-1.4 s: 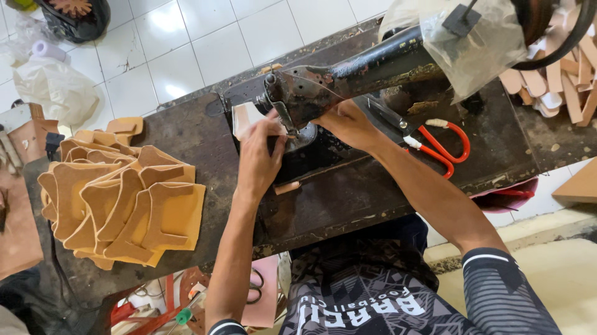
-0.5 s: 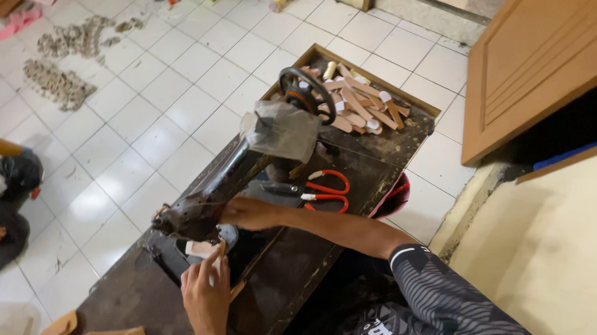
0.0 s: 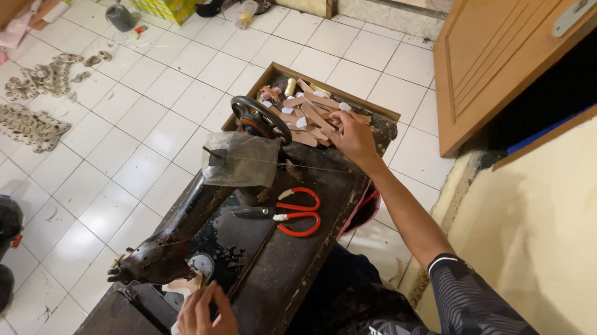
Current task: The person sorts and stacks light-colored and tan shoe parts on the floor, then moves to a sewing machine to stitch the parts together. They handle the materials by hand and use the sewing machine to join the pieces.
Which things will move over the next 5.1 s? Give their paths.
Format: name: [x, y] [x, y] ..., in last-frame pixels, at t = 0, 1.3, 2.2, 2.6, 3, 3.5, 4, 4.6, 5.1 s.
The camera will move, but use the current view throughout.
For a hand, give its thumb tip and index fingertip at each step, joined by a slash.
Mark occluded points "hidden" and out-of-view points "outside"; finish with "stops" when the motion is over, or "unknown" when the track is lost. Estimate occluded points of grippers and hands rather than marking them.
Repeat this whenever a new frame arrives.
cream and tan Y-shaped shoe upper: [184, 288] [184, 306] [184, 306] [184, 306] [184, 306] [179, 289] stops
narrow tan strap: [322, 118] [235, 263] [246, 287] [242, 289] [239, 286] [212, 263] [214, 259] stops
left hand: [215, 289]/[210, 287] [242, 267]/[239, 260] [235, 279]/[222, 269] [231, 283]/[218, 272] [211, 288]/[203, 280] [211, 288]/[200, 281] [212, 289]/[204, 288] [209, 291]/[197, 273] [211, 291]/[197, 274]
right hand: [322, 129]/[331, 120] [251, 274]/[240, 264] [246, 258]/[243, 252] outside [229, 282]/[223, 266] [215, 253]/[217, 251] [213, 254]/[215, 249] stops

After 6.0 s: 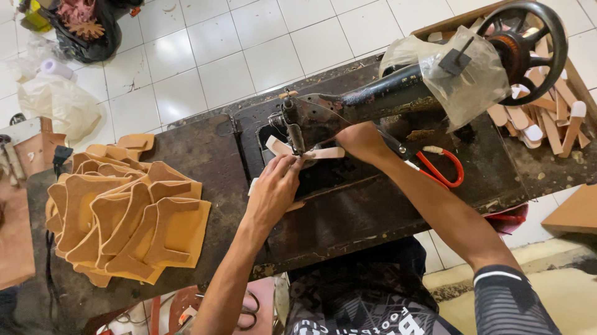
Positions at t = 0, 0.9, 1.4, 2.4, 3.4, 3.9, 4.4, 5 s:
cream and tan Y-shaped shoe upper: [279, 151] [279, 154] [277, 150] [295, 189] [326, 174] [323, 177] [322, 172] [324, 170]
left hand: [298, 181]/[300, 156] [294, 184]/[304, 156] [297, 171]/[300, 153] [296, 163]/[289, 152] [298, 171]/[298, 161] [297, 170]/[296, 160] stops
right hand: [324, 124]/[324, 115] [310, 126]/[301, 94] [309, 133]/[301, 96] [319, 122]/[313, 82] [320, 131]/[317, 125] [320, 137]/[327, 146] [321, 139]/[314, 135] [320, 139]/[313, 136]

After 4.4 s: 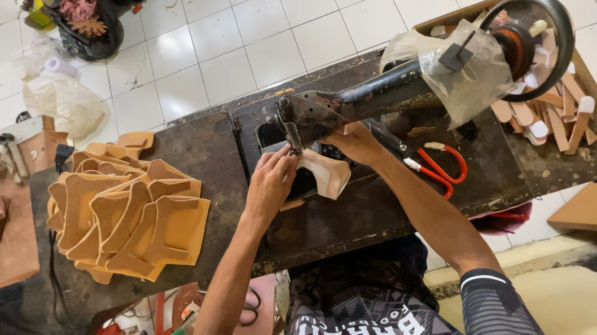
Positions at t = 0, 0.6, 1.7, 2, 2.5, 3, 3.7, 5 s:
cream and tan Y-shaped shoe upper: [322, 170] [323, 168] [311, 157] [312, 157] [314, 156] [273, 132] [269, 130] [265, 102]
narrow tan strap: hidden hidden hidden hidden hidden [304, 181] [303, 178] [294, 150]
left hand: [295, 166]/[294, 160] [295, 165]/[293, 159] [286, 156]/[285, 149] [286, 154]/[285, 149] [286, 156]/[284, 150] [305, 168]/[294, 163] [298, 169]/[288, 147] [294, 162]/[291, 143]
right hand: [321, 137]/[314, 133] [320, 136]/[313, 134] [315, 135]/[313, 137] [315, 136]/[312, 137] [315, 136]/[311, 136] [313, 131]/[310, 122] [318, 166]/[310, 158] [318, 170]/[309, 159]

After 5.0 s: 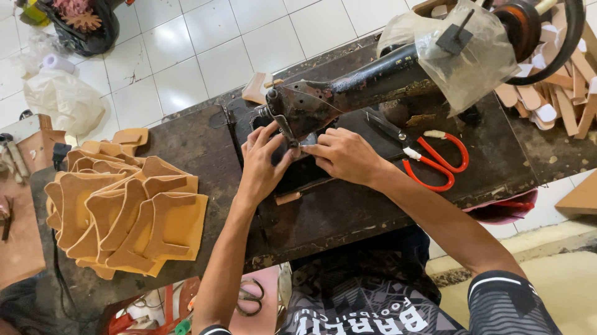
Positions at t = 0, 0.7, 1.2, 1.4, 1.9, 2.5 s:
cream and tan Y-shaped shoe upper: [259, 92] [242, 106] [233, 146] [233, 166] [246, 190] [301, 225]
narrow tan strap: [291, 141] [285, 137] [279, 143] [282, 148] [291, 154] [298, 157]
left hand: [292, 153]/[288, 134] [291, 150]/[287, 136] [290, 156]/[284, 140] [290, 162]/[283, 145] [291, 171]/[289, 154] [304, 175]/[299, 157]

